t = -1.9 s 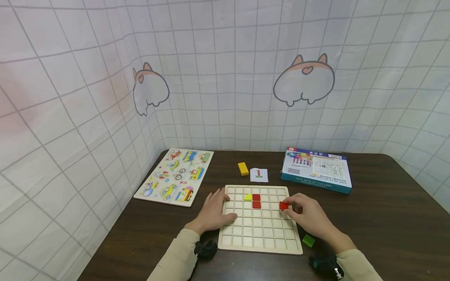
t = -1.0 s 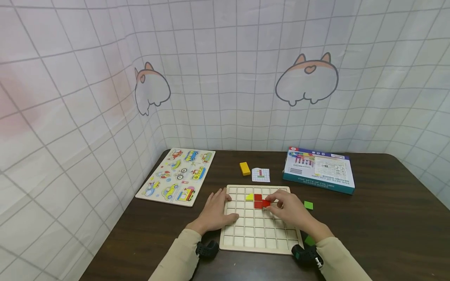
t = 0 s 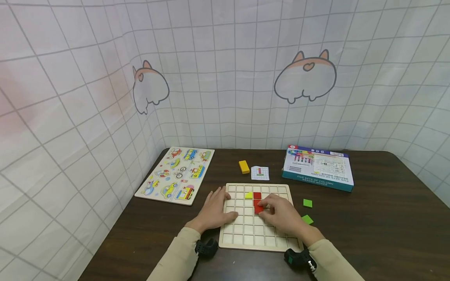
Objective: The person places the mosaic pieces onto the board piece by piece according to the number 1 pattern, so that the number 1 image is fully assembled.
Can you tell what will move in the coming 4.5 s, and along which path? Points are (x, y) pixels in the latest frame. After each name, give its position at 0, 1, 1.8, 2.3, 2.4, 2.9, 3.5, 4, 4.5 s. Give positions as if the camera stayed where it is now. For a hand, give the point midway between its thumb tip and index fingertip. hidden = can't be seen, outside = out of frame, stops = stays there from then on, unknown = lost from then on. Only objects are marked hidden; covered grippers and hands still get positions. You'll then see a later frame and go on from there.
right hand: (256, 208) (255, 209) (259, 204) (274, 196) (277, 194) (292, 189) (305, 197) (304, 201) (303, 200)

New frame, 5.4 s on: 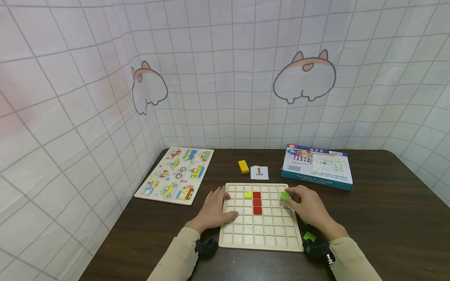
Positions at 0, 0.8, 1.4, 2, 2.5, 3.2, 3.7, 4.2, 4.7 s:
green square tile: (285, 196) (263, 208) (257, 212) (253, 215) (250, 219) stops
right hand: (282, 195) (260, 206) (254, 210) (251, 212) (248, 216) (246, 216) (247, 216) (247, 216) (251, 212)

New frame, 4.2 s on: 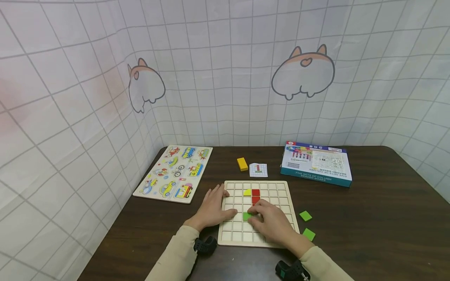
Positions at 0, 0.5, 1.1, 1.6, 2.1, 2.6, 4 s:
right hand: (246, 214) (250, 210) (277, 196) (294, 195) (300, 203) (304, 209) (297, 207)

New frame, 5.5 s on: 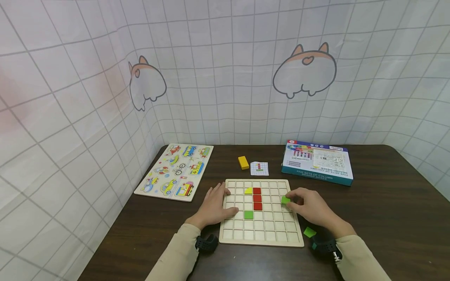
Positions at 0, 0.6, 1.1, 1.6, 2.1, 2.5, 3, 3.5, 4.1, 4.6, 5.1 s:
green square tile: (285, 201) (274, 207) (267, 208) (261, 212) stops
right hand: (284, 198) (271, 204) (265, 207) (259, 210) (258, 212) (258, 211) (257, 212) (262, 207) (283, 199) (294, 208) (297, 218)

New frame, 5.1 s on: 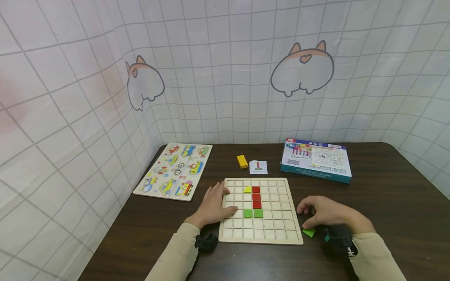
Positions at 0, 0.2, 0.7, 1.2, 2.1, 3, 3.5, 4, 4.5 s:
green square tile: (309, 232) (308, 231) (309, 230) (309, 230) (303, 215) (299, 206) (296, 206) (294, 206) (292, 204)
right hand: (297, 216) (298, 218) (300, 219) (302, 220) (300, 212) (297, 206) (294, 205) (292, 205) (290, 204)

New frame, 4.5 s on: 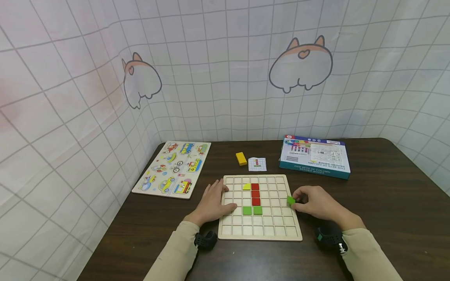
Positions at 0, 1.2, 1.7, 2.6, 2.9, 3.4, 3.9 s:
green square tile: (291, 201) (271, 208) (268, 209) stops
right hand: (289, 201) (270, 208) (267, 209) (266, 209) (267, 208) stops

